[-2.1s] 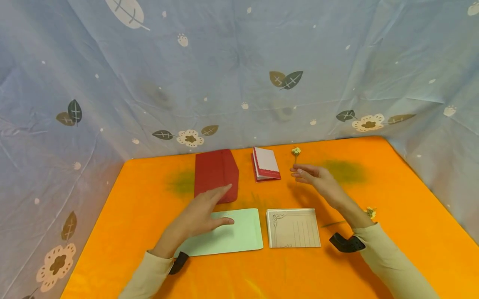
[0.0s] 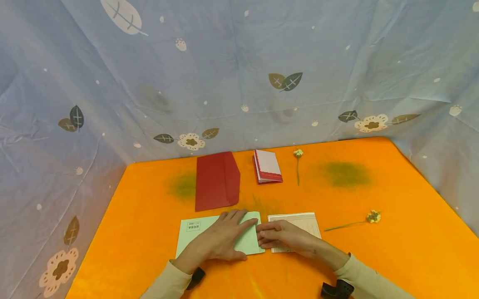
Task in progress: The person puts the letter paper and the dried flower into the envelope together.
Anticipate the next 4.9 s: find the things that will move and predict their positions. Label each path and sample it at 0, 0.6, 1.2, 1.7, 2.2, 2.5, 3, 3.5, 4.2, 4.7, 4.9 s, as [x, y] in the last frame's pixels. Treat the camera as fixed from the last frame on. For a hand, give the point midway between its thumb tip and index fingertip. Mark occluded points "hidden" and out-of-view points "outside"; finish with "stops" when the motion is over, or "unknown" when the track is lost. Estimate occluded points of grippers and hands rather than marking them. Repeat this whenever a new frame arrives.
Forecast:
beige lined letter paper: [295, 233] [295, 233] [295, 233] [295, 233] [295, 233] [295, 233] [296, 232] [292, 227] [283, 228] [278, 230] [276, 230]
right hand: [260, 233] [259, 232] [278, 221] [297, 218] [306, 226] [305, 226] [309, 218] [309, 214] [299, 214] [290, 213] [286, 212]

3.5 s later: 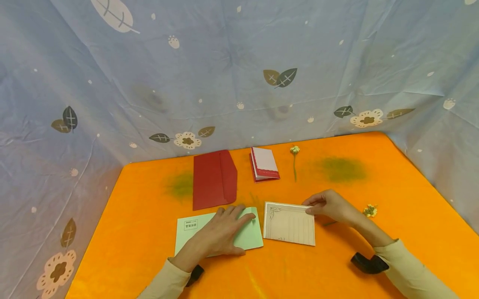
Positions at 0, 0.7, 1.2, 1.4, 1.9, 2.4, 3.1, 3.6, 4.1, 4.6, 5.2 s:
beige lined letter paper: [289, 223] [280, 225] [276, 227] [273, 226] [273, 226] [272, 227] [267, 226] [262, 226] [260, 226] [259, 228] hidden
right hand: [306, 210] [296, 210] [287, 210] [283, 209] [289, 207] [292, 220] [284, 218] [271, 220] [265, 219] [260, 219] [257, 220]

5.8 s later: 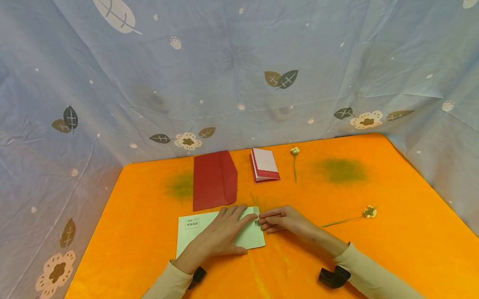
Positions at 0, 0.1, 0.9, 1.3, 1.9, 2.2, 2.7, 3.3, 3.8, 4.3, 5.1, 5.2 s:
dried yellow flower: [360, 217] [360, 217] [360, 217] [360, 217] [363, 218] [356, 216] [344, 211] [313, 216] [296, 217] [285, 214] [275, 216] [274, 216]
right hand: [264, 219] [268, 218] [332, 201] [367, 205] [371, 214] [368, 213] [360, 209] [329, 211] [311, 211] [299, 209] [288, 210] [286, 209]

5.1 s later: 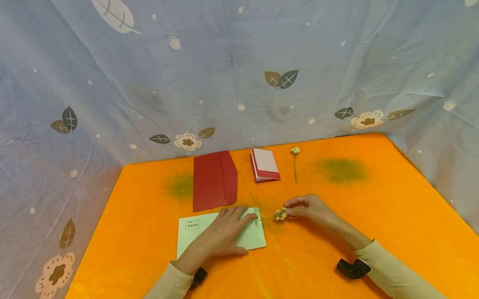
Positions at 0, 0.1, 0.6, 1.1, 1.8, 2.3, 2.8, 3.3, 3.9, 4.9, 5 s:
dried yellow flower: [275, 217] [274, 217] [266, 218] [259, 223] [259, 223] [259, 225] hidden hidden hidden hidden hidden
left hand: [255, 237] [254, 236] [255, 237] [255, 236] [255, 236] [256, 234] [255, 235] [256, 234] [256, 237] [231, 190] [228, 185]
right hand: [288, 210] [286, 210] [275, 213] [265, 218] [261, 220] [256, 220] [252, 223] [253, 221] [266, 212] [252, 188] [249, 185]

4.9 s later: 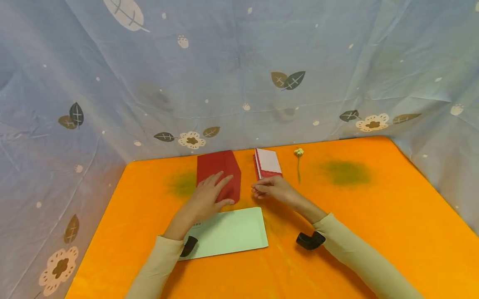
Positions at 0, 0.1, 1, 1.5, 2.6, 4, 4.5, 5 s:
left hand: [234, 190] [231, 184] [228, 172] [230, 174] stops
right hand: [255, 188] [253, 185] [233, 170] [228, 171] [237, 173] [282, 156] [278, 162] [281, 163]

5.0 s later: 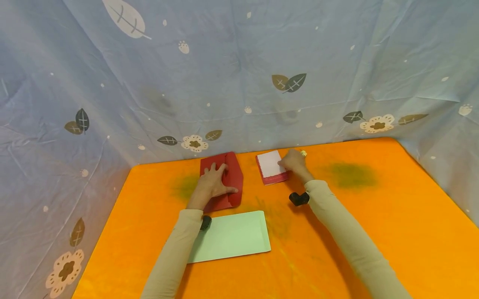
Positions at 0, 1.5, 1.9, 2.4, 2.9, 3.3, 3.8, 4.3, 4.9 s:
red and white folded letter paper: [272, 167] [238, 171] [235, 172] [233, 172] [233, 171] [233, 171] [228, 171] [226, 166] hidden
right hand: [284, 166] [248, 167] [244, 168] [243, 162] [245, 164] [242, 165] [233, 166] [229, 161] [229, 161]

